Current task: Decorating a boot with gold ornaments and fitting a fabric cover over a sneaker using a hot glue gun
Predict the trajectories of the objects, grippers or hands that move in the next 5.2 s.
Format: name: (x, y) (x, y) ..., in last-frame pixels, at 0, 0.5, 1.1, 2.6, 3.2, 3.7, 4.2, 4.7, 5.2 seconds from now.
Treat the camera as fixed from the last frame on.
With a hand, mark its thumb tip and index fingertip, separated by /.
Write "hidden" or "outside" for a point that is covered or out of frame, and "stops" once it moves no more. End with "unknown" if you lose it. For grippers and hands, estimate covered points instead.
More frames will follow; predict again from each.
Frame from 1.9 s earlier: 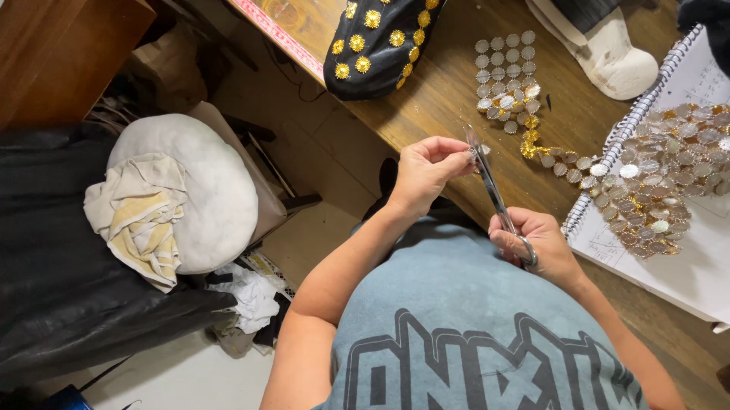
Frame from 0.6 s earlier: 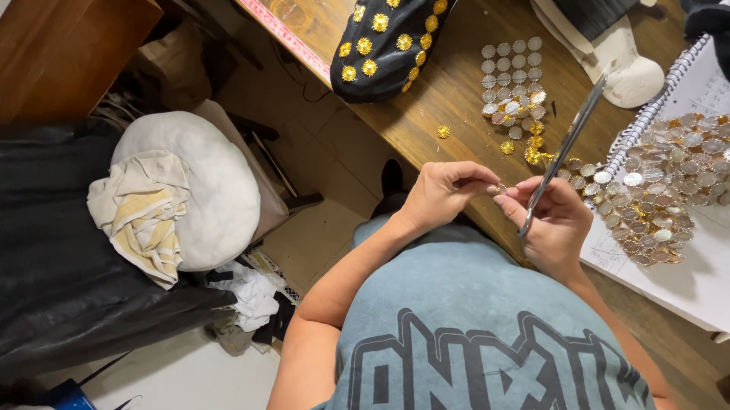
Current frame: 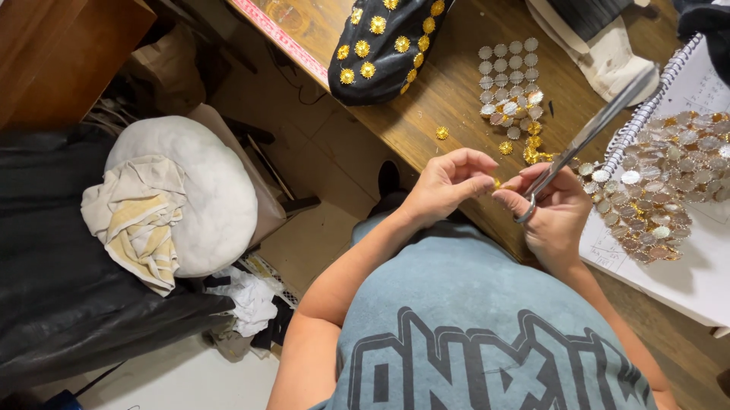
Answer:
metal scissors: (576, 148) (561, 124) (558, 237) (540, 229) (693, 206) (696, 217) hidden hidden hidden
black fabric-covered boot with gold ornaments: (386, 41) (386, 41) (386, 41) (386, 41) (386, 41) (386, 41) outside outside outside
small gold ornament: (493, 184) (496, 177) (490, 171) (466, 172) (462, 158) (458, 146) stops
small gold ornament: (498, 184) (500, 174) (500, 163) (482, 166) stops
left hand: (493, 180)/(491, 165) (491, 187)/(496, 172) (492, 179)/(499, 156) (464, 178)/(490, 153) (514, 176)/(513, 142) (423, 124)/(433, 129) (380, 93)/(338, 5) (355, 84)/(336, 1) (390, 82)/(378, 80)
right hand: (496, 192)/(522, 175) (504, 172)/(523, 157) (577, 282)/(558, 270) (545, 278)/(558, 253) (667, 252)/(689, 233) (510, 187)/(509, 185) (398, 78)/(400, 69) (377, 134)/(375, 138) (340, 121)/(340, 127)

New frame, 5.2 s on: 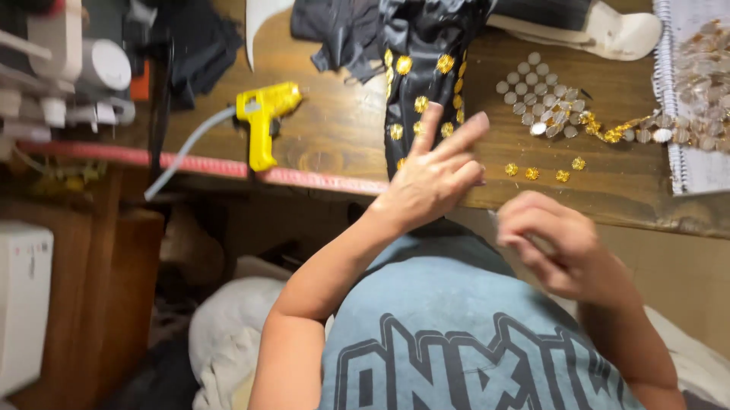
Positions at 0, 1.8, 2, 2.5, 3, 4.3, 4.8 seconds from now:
left hand: (482, 172)/(472, 177) (254, 215)/(261, 200) (271, 171)/(283, 167) (293, 231)/(299, 236) (333, 176)/(342, 166) (447, 62)/(455, 21) (440, 55)/(453, 31)
right hand: (514, 243)/(503, 243) (489, 333)/(498, 332) (494, 292)/(500, 294) (485, 120)/(489, 130) (419, 76)/(419, 65) (417, 84)/(429, 84) (431, 80)/(426, 85)

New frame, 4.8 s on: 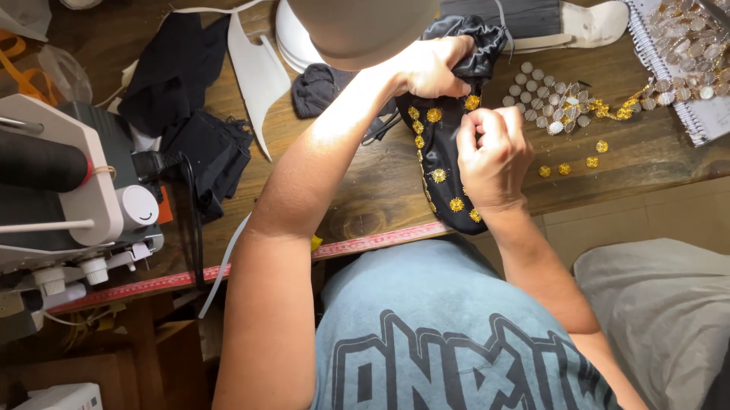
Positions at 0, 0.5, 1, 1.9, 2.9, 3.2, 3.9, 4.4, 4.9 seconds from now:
left hand: (463, 90)/(465, 65) (465, 98)/(467, 72) (458, 96)/(470, 71) (475, 66)/(465, 72) (465, 58)/(462, 45) (390, 89)/(405, 57) (434, 238)/(426, 218) (502, 227)/(475, 178) (414, 216)/(417, 203)
right hand: (472, 118)/(469, 124) (471, 119)/(474, 124) (461, 119)/(464, 124) (542, 118)/(538, 115) (560, 101)/(556, 99) (656, 234)/(655, 236) (483, 161)/(483, 165) (588, 250)/(582, 255) (500, 157)/(509, 155)

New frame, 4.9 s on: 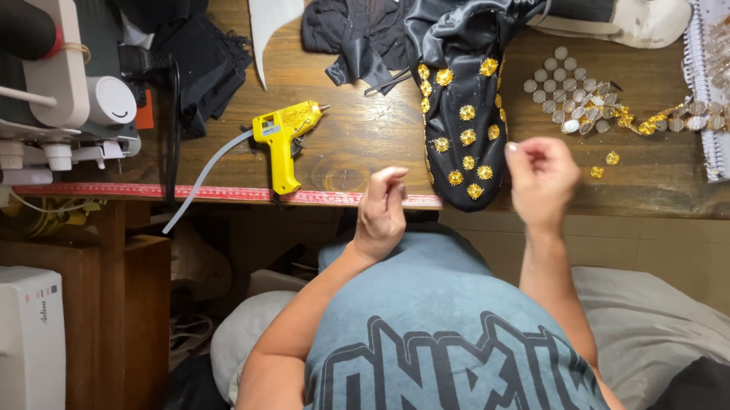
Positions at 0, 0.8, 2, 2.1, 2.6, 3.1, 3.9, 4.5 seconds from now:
yellow hot glue gun: (284, 134) (284, 134) (284, 134) (284, 134) (292, 117) (366, 102) (565, 229) (516, 204)
left hand: (401, 185)/(407, 172) (465, 235)/(479, 221) (297, 223)/(297, 213) (276, 214)/(275, 202) (199, 224)/(196, 219) (187, 340)/(206, 322) (453, 204)/(464, 209) (452, 194)/(408, 164)
right hand: (508, 145)/(517, 146) (452, 253)/(448, 248) (400, 232)/(405, 224) (362, 219)/(372, 210) (286, 168)/(313, 124) (336, 148)/(361, 127) (549, 238)/(532, 234) (489, 210)/(489, 218)

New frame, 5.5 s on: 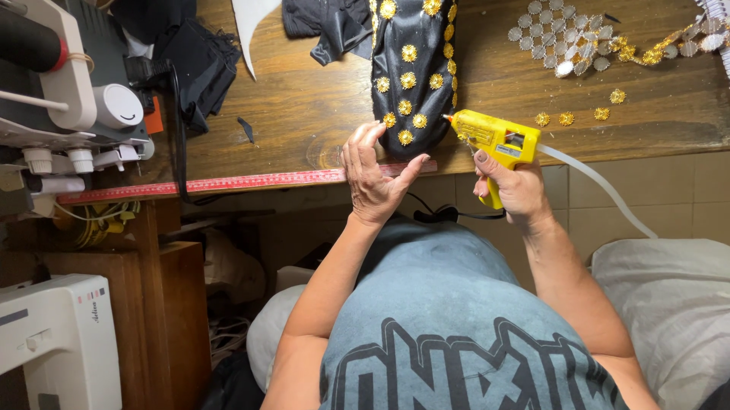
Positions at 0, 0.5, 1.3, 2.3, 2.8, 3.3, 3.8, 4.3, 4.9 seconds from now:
yellow hot glue gun: (496, 145) (489, 152) (470, 194) (478, 193) (474, 198) stops
left hand: (424, 157)/(383, 129) (422, 162)/(380, 135) (545, 123)/(560, 114) (478, 115)/(479, 109) (439, 119)/(451, 120) (434, 123)/(443, 102) (433, 127)/(430, 110) (431, 127)/(433, 112) (431, 126)/(440, 118)
right hand: (474, 147)/(477, 161) (469, 161)/(468, 176) (453, 200)/(470, 190) (463, 202)/(479, 195) (459, 208)/(474, 195) (456, 211)/(472, 196) stops

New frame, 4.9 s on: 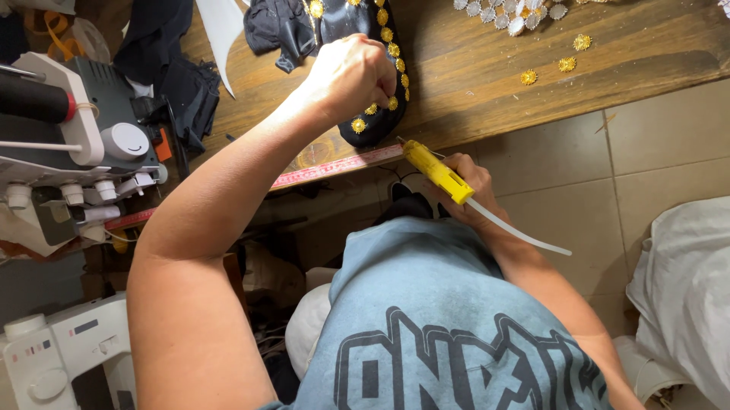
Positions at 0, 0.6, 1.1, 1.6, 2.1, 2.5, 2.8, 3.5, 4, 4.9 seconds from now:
yellow hot glue gun: (438, 172) (441, 172) (452, 174) (479, 186) (475, 190) (432, 182) (385, 191) (349, 194) (345, 182) (355, 169)
small gold ornament: (528, 77) (528, 77) (528, 77) (528, 76) (395, 111) (290, 138) (306, 129) (292, 130) (304, 124) (301, 116)
left hand: (383, 105)/(387, 95) (392, 108)/(385, 94) (430, 17)/(441, 26) (524, 82)/(531, 73) (496, 81)/(497, 71) (296, 134)/(291, 132) (303, 133)/(303, 130) (291, 129)/(290, 132) (300, 119)/(303, 124) (299, 114)/(299, 115)
right hand: (428, 185)/(443, 166) (431, 185)/(445, 165) (438, 185)/(453, 171) (463, 192)/(476, 189) (457, 197)/(468, 183) (407, 191)/(413, 189) (358, 192)/(365, 190) (329, 190)/(338, 187) (324, 177)/(337, 176) (335, 169)/(346, 173)

